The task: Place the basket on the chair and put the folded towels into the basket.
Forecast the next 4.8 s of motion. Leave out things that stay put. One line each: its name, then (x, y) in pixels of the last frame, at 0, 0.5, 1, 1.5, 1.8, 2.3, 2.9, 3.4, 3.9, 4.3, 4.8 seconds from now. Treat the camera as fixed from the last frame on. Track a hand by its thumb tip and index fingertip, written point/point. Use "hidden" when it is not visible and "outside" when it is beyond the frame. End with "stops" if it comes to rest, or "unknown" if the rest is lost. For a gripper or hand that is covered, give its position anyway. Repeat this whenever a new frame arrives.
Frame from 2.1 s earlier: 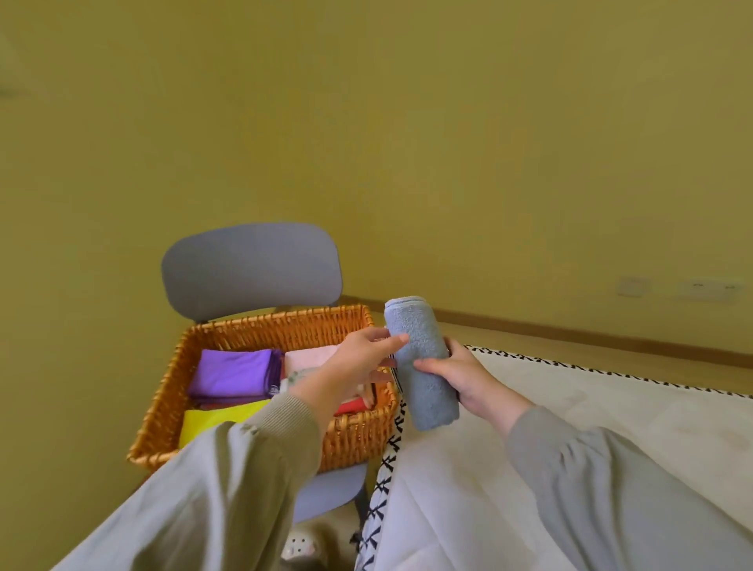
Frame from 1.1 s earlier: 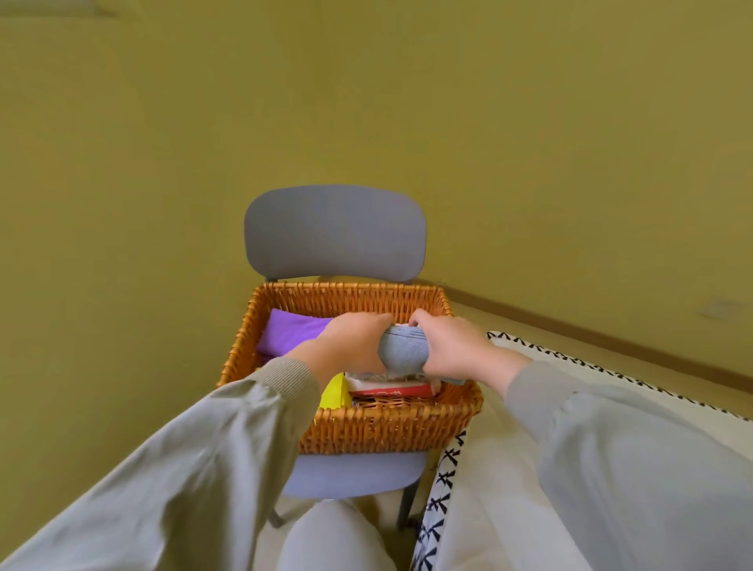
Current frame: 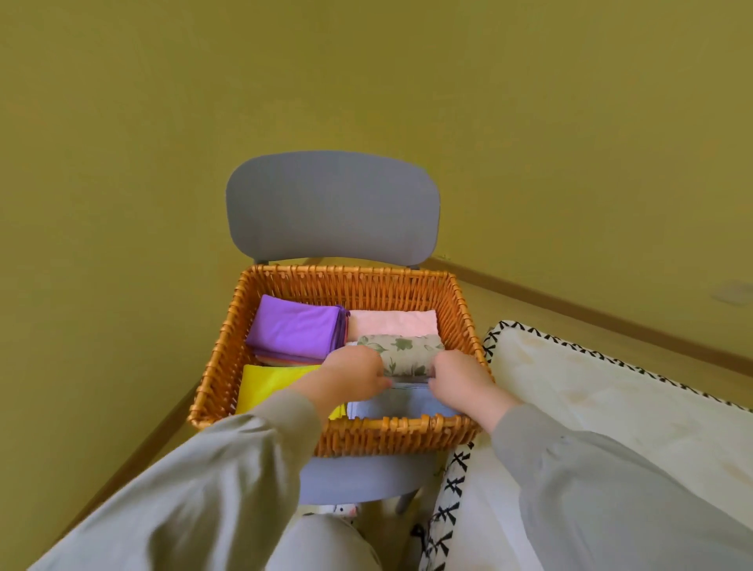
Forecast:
rolled blue-gray towel: (402, 400) (487, 567) stops
orange wicker basket: (344, 357) (347, 371) (380, 402) (377, 437) (378, 438) (352, 393) (177, 376) outside hidden hidden hidden
left hand: (391, 381)/(371, 385) (348, 425)/(344, 410) (442, 470)/(438, 453) (353, 377)/(350, 326) (272, 384)/(271, 377) (212, 359)/(214, 348) outside/(15, 380) unknown
right hand: (436, 373)/(436, 380) (496, 400)/(518, 421) (487, 410)/(485, 408) (471, 381)/(495, 375) (471, 413)/(471, 412) (468, 324)/(473, 320) (295, 273)/(294, 267) outside unknown

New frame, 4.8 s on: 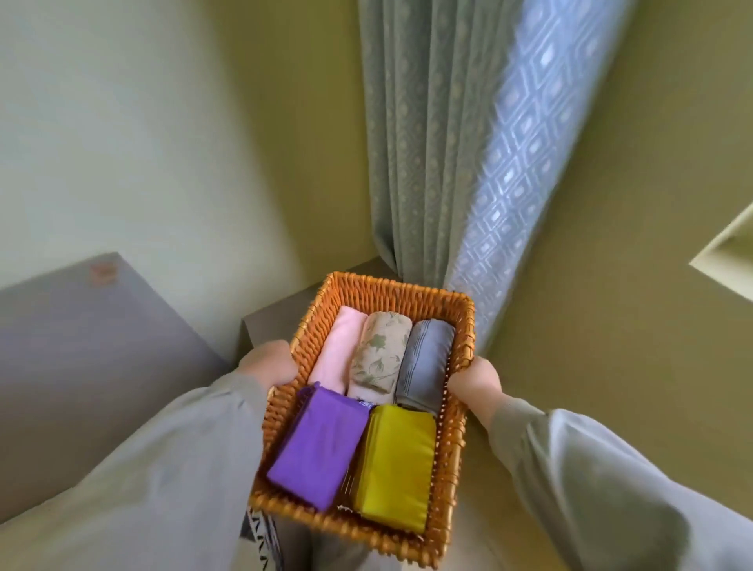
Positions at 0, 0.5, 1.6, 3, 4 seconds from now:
orange wicker basket: (371, 409) (332, 329) (329, 311) hidden hidden
left hand: (286, 370)/(289, 369) (287, 283)/(288, 280) (362, 305)/(375, 299) unknown
right hand: (456, 378)/(457, 372) (392, 340)/(402, 340) (405, 340)/(401, 343) unknown

